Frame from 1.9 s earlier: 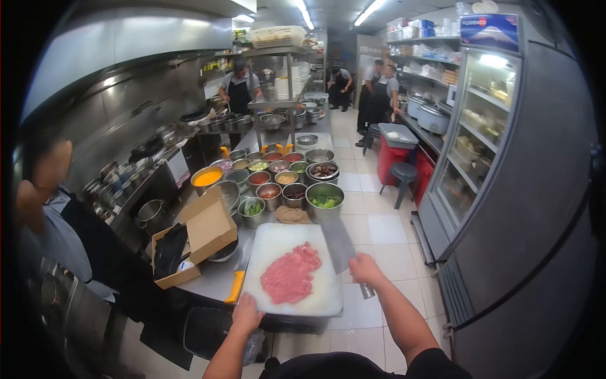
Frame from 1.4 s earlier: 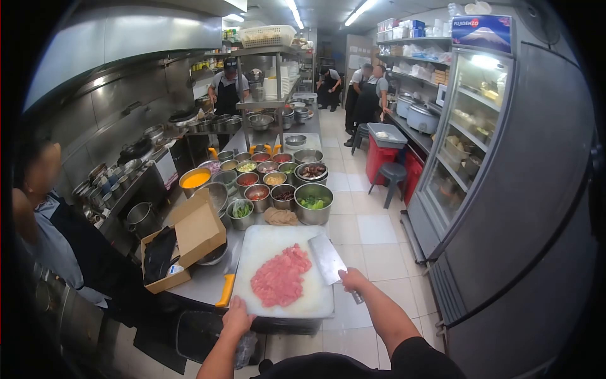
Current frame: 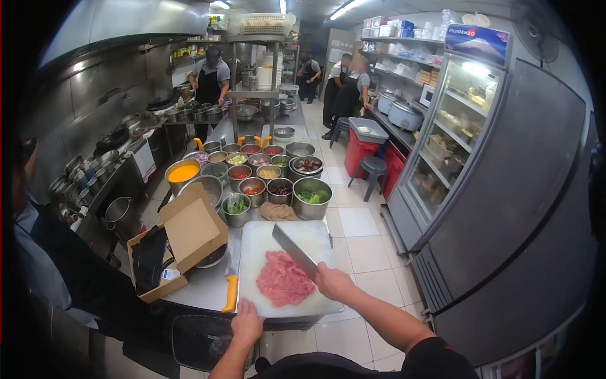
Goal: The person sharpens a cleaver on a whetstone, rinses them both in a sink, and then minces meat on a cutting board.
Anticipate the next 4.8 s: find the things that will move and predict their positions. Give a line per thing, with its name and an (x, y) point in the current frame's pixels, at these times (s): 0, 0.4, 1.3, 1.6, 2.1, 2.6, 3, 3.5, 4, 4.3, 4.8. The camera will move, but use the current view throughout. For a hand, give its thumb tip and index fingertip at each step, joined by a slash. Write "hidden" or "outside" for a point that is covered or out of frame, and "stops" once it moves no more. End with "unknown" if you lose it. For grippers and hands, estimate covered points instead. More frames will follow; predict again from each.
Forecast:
steel cleaver: (295, 252) (302, 266) (305, 259) (314, 269) (315, 269) (318, 252) (310, 254) (309, 262) (302, 266) (307, 269) (313, 266)
left hand: (263, 319)/(249, 301) (263, 321)/(250, 302) (266, 321)/(250, 301) (269, 323)/(254, 309) (378, 199)/(374, 180) (274, 323)/(259, 308) (275, 321)/(258, 306) stops
right hand: (319, 278)/(323, 274) (323, 281)/(327, 278) (327, 276)/(329, 273) (331, 287)/(331, 285) (330, 287)/(330, 285) (337, 273)/(338, 268) (331, 278)/(333, 275) (328, 275)/(330, 271) (326, 279)/(327, 274) (327, 282)/(329, 277) (334, 281)/(338, 277)

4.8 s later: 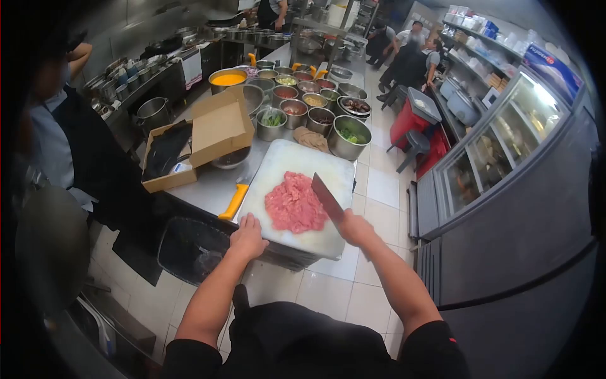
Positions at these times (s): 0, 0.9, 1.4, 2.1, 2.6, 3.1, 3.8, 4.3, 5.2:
steel cleaver: (328, 199) (339, 200) (337, 204) (336, 199) (342, 191) (342, 194) (338, 202) (321, 195) (269, 180)
right hand: (343, 222)/(348, 220) (350, 223)/(351, 221) (347, 228)/(349, 227) (347, 220)/(350, 219) (351, 221)/(351, 219) (353, 221)/(355, 217) (352, 225)/(353, 222) (319, 233)/(326, 219) (302, 198)/(327, 191)

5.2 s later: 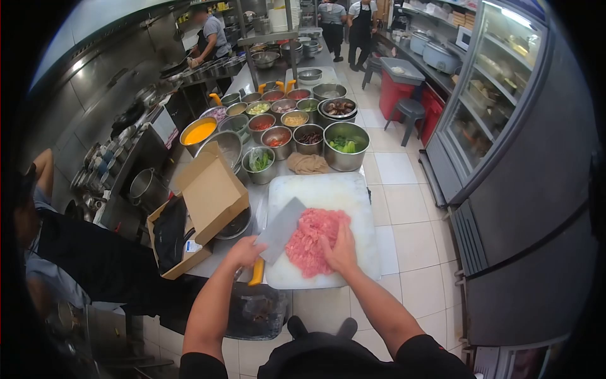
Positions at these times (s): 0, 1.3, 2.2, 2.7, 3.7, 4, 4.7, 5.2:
steel cleaver: (281, 230) (318, 243) (300, 225) (309, 237) (309, 241) (327, 254) (321, 247) (316, 250)
left hand: (266, 244)/(265, 245) (297, 271)/(300, 244) (285, 262)/(290, 232) (283, 268)/(290, 237) (285, 272)/(293, 245) (294, 283)/(307, 261) (285, 281)/(302, 256) (285, 280)/(297, 256)
right hand: (322, 239)/(344, 219) (355, 259)/(368, 239) stops

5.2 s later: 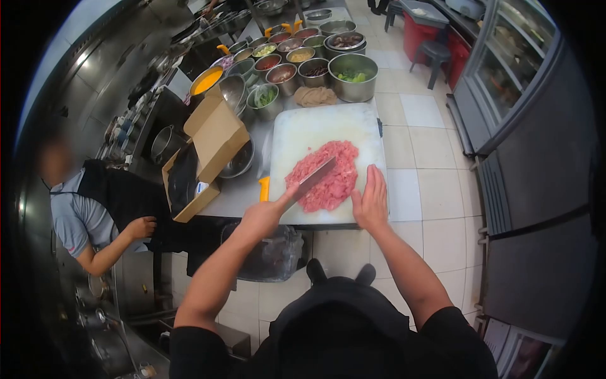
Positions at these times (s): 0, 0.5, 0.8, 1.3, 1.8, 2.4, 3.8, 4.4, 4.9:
steel cleaver: (313, 180) (301, 179) (306, 186) (323, 179) (322, 156) (330, 165) (302, 156) (303, 163) (304, 170)
left hand: (280, 212)/(293, 186) (287, 220)/(286, 185) (290, 221)/(291, 187) (303, 213)/(308, 181) (304, 196)/(306, 165) (307, 197)/(316, 168) (280, 199)/(287, 165) (283, 205)/(289, 174) (280, 204)/(287, 170)

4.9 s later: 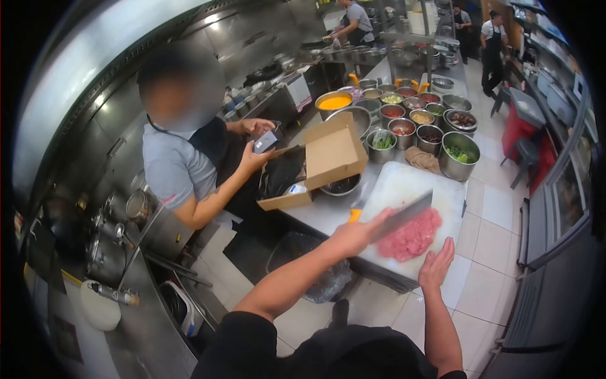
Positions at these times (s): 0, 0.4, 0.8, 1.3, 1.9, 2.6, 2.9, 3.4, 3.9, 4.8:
steel cleaver: (401, 217) (393, 228) (390, 218) (375, 237) (413, 210) (420, 234) (412, 241) (409, 235) (414, 221) (400, 229)
left hand: (370, 235)/(389, 210) (369, 238)/(385, 214) (362, 232)/(374, 211) (366, 256)/(362, 235) (388, 235)/(393, 218) (383, 252)/(405, 230) (374, 257)/(394, 238) (374, 247)/(393, 229) (380, 240)/(396, 218) (369, 240)/(387, 222)
right hand: (431, 252)/(449, 239) (427, 251)/(446, 239) (427, 250)/(447, 239) (422, 250)/(444, 237) (427, 251)/(448, 238) (434, 251)/(455, 240) (444, 256)/(462, 246) (428, 264)/(451, 254) (426, 256)/(451, 248) (421, 260)/(446, 251)

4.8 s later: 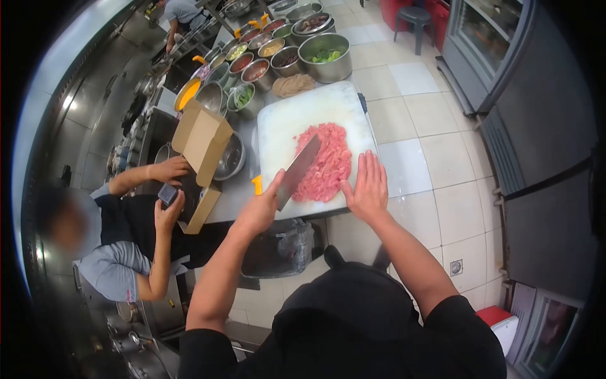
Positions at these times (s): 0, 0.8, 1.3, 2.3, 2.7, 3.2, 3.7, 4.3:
steel cleaver: (298, 171) (294, 167) (286, 172) (282, 171) (262, 186) (249, 159) (294, 167) (295, 170)
pile of raw pink meat: (322, 163) (322, 163) (322, 163) (322, 163) (315, 160) (308, 162) (314, 161) (314, 161)
left hand: (275, 202)/(279, 173) (276, 196)/(273, 164) (270, 204)/(269, 175) (263, 203)/(263, 174) (259, 216)/(248, 195) (246, 203)/(229, 173) (275, 200)/(274, 169) (273, 201)/(274, 169)

